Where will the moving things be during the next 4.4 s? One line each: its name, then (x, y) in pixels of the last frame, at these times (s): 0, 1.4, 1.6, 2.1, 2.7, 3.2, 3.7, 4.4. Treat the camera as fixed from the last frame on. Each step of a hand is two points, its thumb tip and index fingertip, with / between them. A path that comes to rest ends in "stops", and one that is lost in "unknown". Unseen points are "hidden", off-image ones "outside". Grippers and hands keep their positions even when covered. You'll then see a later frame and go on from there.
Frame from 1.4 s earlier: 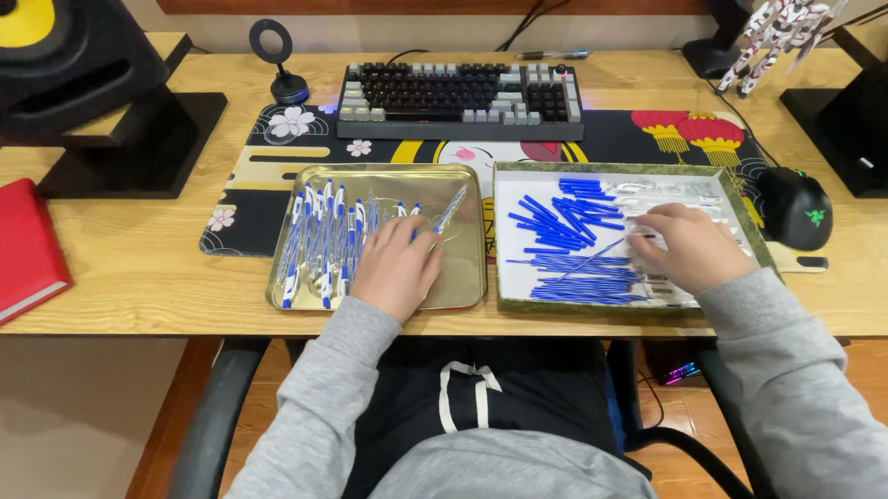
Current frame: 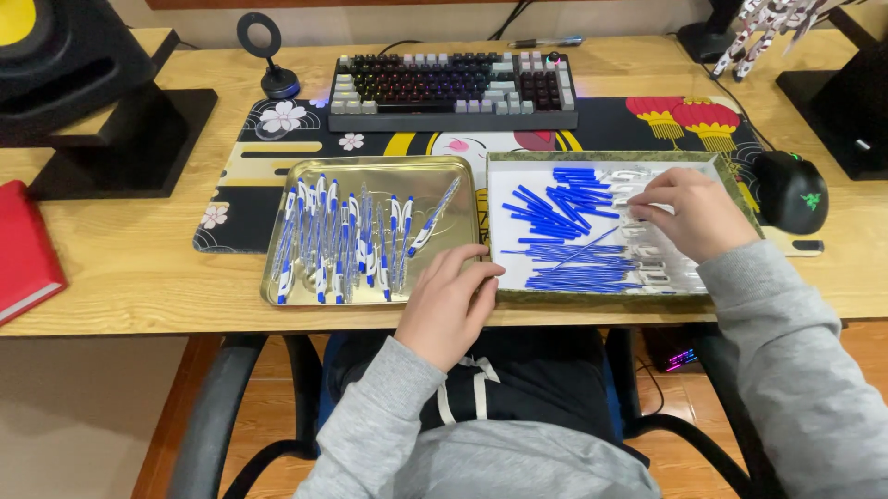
clear pen barrel with white clip: (669, 211) (485, 260) (487, 261) (493, 267) stops
left hand: (493, 285)/(500, 275) (462, 248)/(476, 252) (464, 248)/(478, 252) (469, 252)/(483, 257) stops
right hand: (633, 212)/(632, 203) (681, 179)/(686, 199) (685, 175)/(677, 180) (676, 168)/(689, 182) (652, 169)/(698, 186) (641, 172)/(660, 173) (657, 177)/(658, 182) (664, 176)/(668, 183)

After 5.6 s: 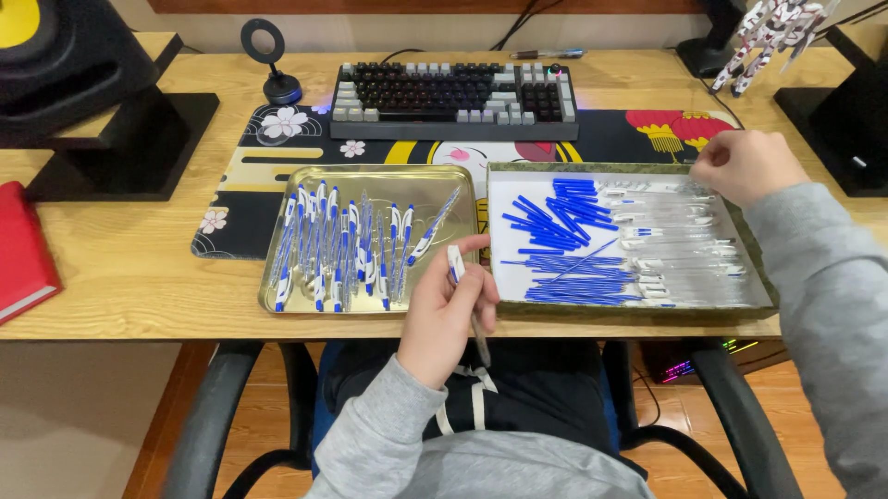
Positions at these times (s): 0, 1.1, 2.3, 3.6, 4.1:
clear pen barrel with white clip: (470, 305) (491, 306) (491, 303) (491, 303) (481, 300)
thin blue ink refill: (586, 258) hidden hidden (574, 241) (560, 233)
left hand: (478, 264)/(490, 243) (531, 297)/(535, 287) (532, 291)/(537, 283) (531, 293)/(539, 287) (516, 281)/(524, 277)
right hand: (705, 167)/(705, 175) (542, 295)/(527, 282) (553, 272)/(554, 267) (551, 233)/(550, 227) (610, 186)/(612, 169)

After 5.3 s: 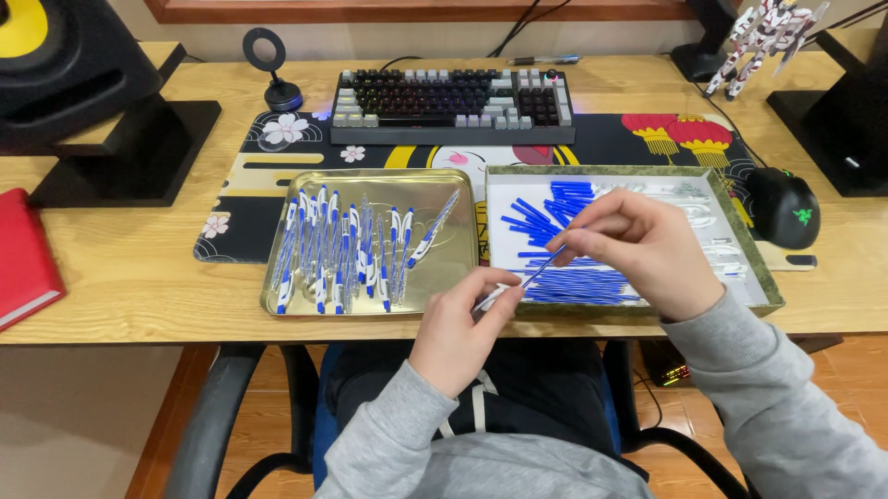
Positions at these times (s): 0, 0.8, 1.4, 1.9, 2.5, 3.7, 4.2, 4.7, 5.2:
blue pen plunger: hidden hidden hidden hidden hidden (555, 198) (556, 182) (526, 279) (527, 272)
right hand: (566, 239)/(573, 237) (584, 221)/(591, 217) (558, 234)/(559, 222) (541, 207)/(537, 194) (542, 205)/(542, 190) (561, 209)/(557, 197) (548, 188)/(555, 174) (538, 284)/(520, 271) (546, 268)/(532, 253)

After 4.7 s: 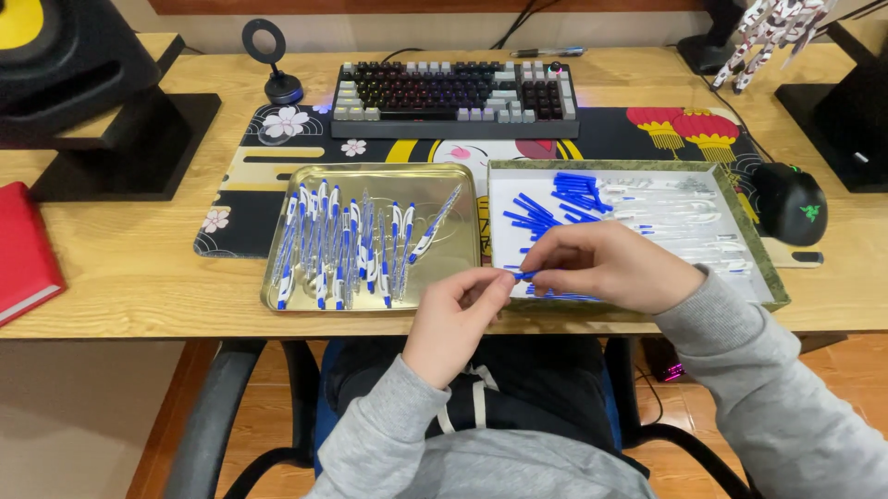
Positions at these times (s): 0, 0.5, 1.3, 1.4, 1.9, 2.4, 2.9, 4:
clear pen barrel with white clip: (475, 301) (480, 304) (505, 293) (510, 295) (513, 297) (486, 284) hidden hidden
blue pen plunger: (527, 276) (529, 269) (519, 277) (521, 276) (532, 291) (501, 264) hidden hidden
left hand: (509, 281)/(515, 277) (518, 286)/(520, 278) (527, 287)/(531, 285) (516, 285)/(522, 289) (509, 277)/(521, 282) (509, 276)/(511, 267) (453, 252)/(456, 309) (430, 242)/(428, 209)
right hand: (539, 281)/(522, 268) (548, 265)/(534, 249) (533, 281)/(516, 271) (531, 287)/(509, 265) (538, 303)/(502, 271) (543, 268)/(516, 237) (543, 270)/(516, 257) (535, 272)/(508, 265)

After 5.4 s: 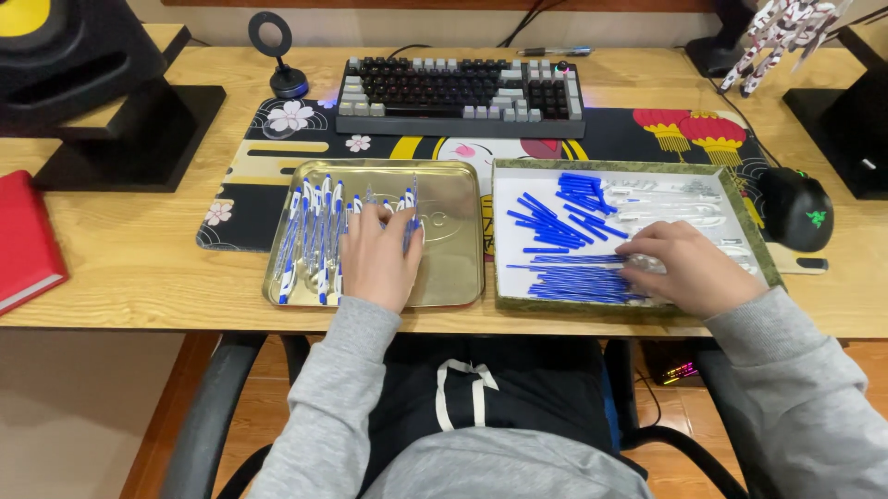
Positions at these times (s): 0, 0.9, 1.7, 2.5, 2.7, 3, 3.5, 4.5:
clear pen barrel with white clip: (673, 263) (679, 253) (531, 246) (516, 251) (518, 252) (517, 254) (516, 265) (494, 293)
left hand: (416, 232)/(411, 213) (430, 260)/(436, 238) (505, 276)/(508, 258) (493, 270)/(495, 251) (494, 273)/(496, 254) (496, 273)/(498, 254) (497, 276)/(499, 260) (478, 259)/(489, 272)
right hand: (624, 276)/(617, 255) (647, 250)/(656, 250) (617, 169)/(611, 170) (660, 185)/(648, 184) (664, 185)/(651, 185) (669, 183)/(665, 189) (674, 184)/(683, 195) (692, 184)/(694, 189)

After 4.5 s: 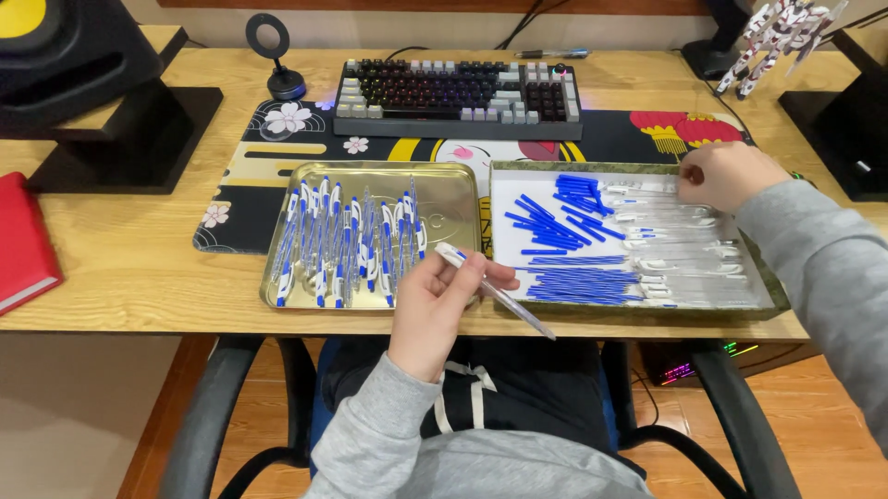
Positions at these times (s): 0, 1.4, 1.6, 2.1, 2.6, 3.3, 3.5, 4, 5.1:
clear pen barrel with white clip: (495, 291) (477, 281) (475, 277) (469, 279) (469, 280) (465, 279) (465, 278) (456, 274) (487, 310)
left hand: (480, 258)/(491, 271) (509, 270)/(501, 250) (503, 272)/(500, 254) (495, 265)/(501, 254) (499, 266)/(502, 253) (493, 265)/(499, 254) (491, 263)/(497, 252) (481, 260)/(488, 246) (524, 294)/(529, 294)
right hand: (690, 184)/(692, 188) (510, 258)/(500, 251) (516, 250)/(506, 250) (554, 274)/(551, 253) (554, 265)/(549, 259) (564, 219)/(562, 214) (584, 202)/(580, 196) (562, 252)/(566, 244) (570, 262)/(558, 260)

